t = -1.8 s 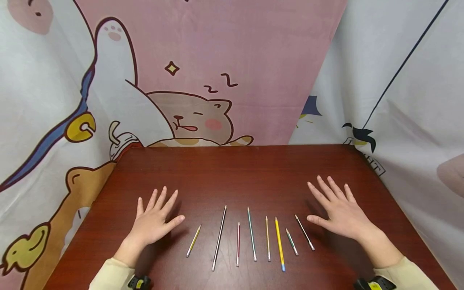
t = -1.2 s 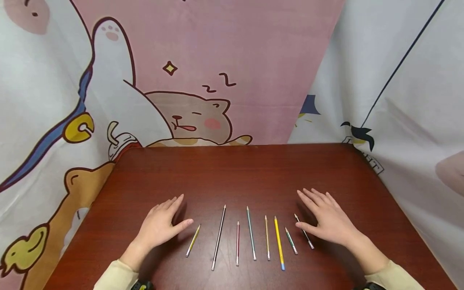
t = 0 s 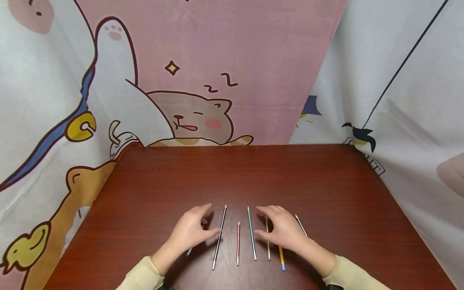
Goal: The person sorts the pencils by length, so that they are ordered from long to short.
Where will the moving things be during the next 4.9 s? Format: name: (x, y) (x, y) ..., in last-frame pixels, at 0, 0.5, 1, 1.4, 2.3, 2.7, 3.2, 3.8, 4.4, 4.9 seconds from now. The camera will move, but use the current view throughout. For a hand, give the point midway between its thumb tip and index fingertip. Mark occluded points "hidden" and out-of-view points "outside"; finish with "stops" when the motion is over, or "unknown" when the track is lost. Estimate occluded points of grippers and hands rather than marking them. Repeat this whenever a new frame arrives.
long black striped pencil: (220, 238) (220, 238) (220, 238) (220, 238) (218, 237) (219, 236) (219, 235) (217, 231) stops
long teal pencil: (252, 234) (252, 234) (252, 234) (252, 234) (253, 232) (253, 231) (252, 230) (251, 225) (251, 220) (249, 218)
left hand: (220, 218) (224, 224) (227, 229) (228, 229) (228, 229) (225, 226) (225, 225) (223, 226) (224, 224) (223, 222)
right hand: (262, 220) (257, 226) (255, 227) (254, 228) (255, 228) (255, 227) (256, 227) (256, 223) (255, 219) (253, 216)

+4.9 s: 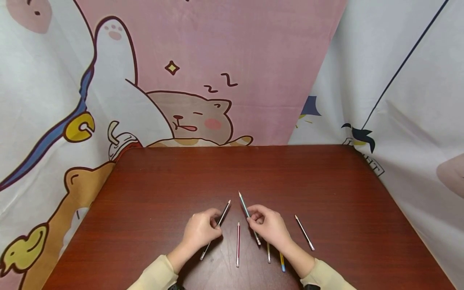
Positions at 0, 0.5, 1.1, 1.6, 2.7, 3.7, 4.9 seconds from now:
long black striped pencil: (217, 229) (212, 217) (202, 198) (197, 192) stops
long teal pencil: (249, 218) (242, 207) (232, 198) (228, 195) (218, 193) (211, 192) (206, 193)
left hand: (223, 222) (217, 210) (207, 192) (202, 185) (201, 184) (201, 184) (194, 191)
right hand: (254, 217) (246, 205) (236, 195) (231, 191) (222, 190) (215, 189) (210, 189)

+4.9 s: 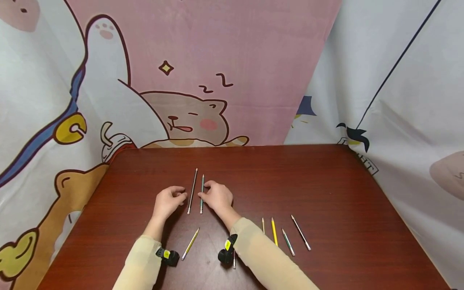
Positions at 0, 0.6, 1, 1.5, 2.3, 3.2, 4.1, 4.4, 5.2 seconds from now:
thin yellow striped pencil: (263, 226) (263, 226) (263, 226) (263, 226) (263, 226) (263, 226) (263, 226) (263, 226) (267, 237)
left hand: (189, 193) (184, 203) (184, 208) (189, 214) (214, 221) (247, 229) (268, 235) stops
right hand: (206, 190) (207, 191) (213, 195) (224, 202) (255, 212) (280, 225) (283, 239) stops

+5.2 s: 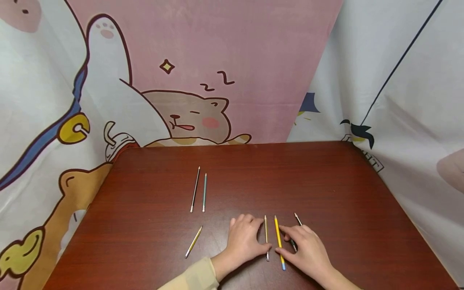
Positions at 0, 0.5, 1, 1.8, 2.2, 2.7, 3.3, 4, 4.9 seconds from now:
thin yellow striped pencil: (267, 238) (262, 235) (259, 230) (255, 227) (256, 226) (251, 218) (240, 213) (227, 209) (201, 210)
thick yellow pencil with blue end: (280, 242) (279, 241) (275, 236) (275, 232) (276, 233) (275, 230) (271, 219) (257, 213) (234, 200)
left hand: (272, 235) (268, 232) (265, 229) (261, 228) (260, 227) (256, 221) (246, 215) (231, 212) (206, 210)
right hand: (284, 240) (282, 238) (279, 234) (279, 232) (280, 231) (280, 229) (279, 222) (261, 212) (239, 197)

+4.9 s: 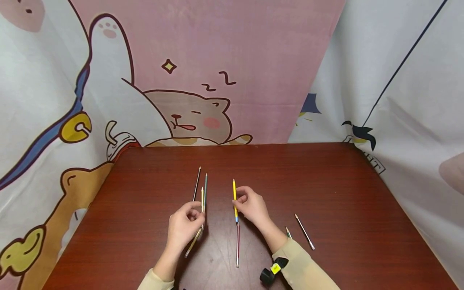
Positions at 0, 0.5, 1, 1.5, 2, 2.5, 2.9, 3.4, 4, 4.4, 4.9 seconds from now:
thin yellow striped pencil: (202, 209) (196, 210) (195, 209) (196, 209) (204, 201) (212, 198) (217, 197) (221, 197) (223, 193) stops
thick yellow pencil with blue end: (235, 201) (222, 196) (217, 195) (213, 195) (214, 194) stops
left hand: (207, 211) (200, 212) (199, 212) (200, 211) (208, 203) (216, 200) (222, 198) (225, 198) (228, 194) stops
right hand: (240, 197) (228, 191) (223, 192) (220, 191) (220, 191) (227, 192) (233, 196) (242, 201) (257, 205) (264, 202) (270, 199)

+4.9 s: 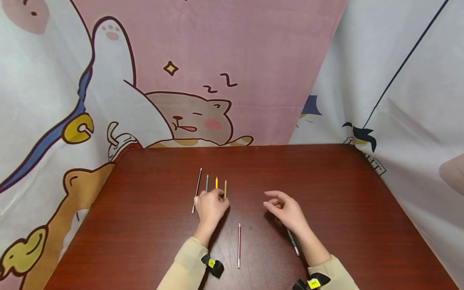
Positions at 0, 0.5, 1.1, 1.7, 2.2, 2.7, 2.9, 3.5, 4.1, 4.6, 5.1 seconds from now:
red striped pencil: (239, 246) (239, 246) (239, 246) (239, 246) (239, 246) (239, 246) (239, 246) (239, 246) (239, 246) (235, 239) (233, 235)
left hand: (230, 197) (230, 198) (231, 197) (230, 203) (235, 216) (241, 227) (242, 230) (244, 235) (246, 239) (244, 235) (242, 234)
right hand: (271, 200) (279, 199) (288, 201) (300, 208) (307, 215) (308, 220) (309, 221) (307, 224) stops

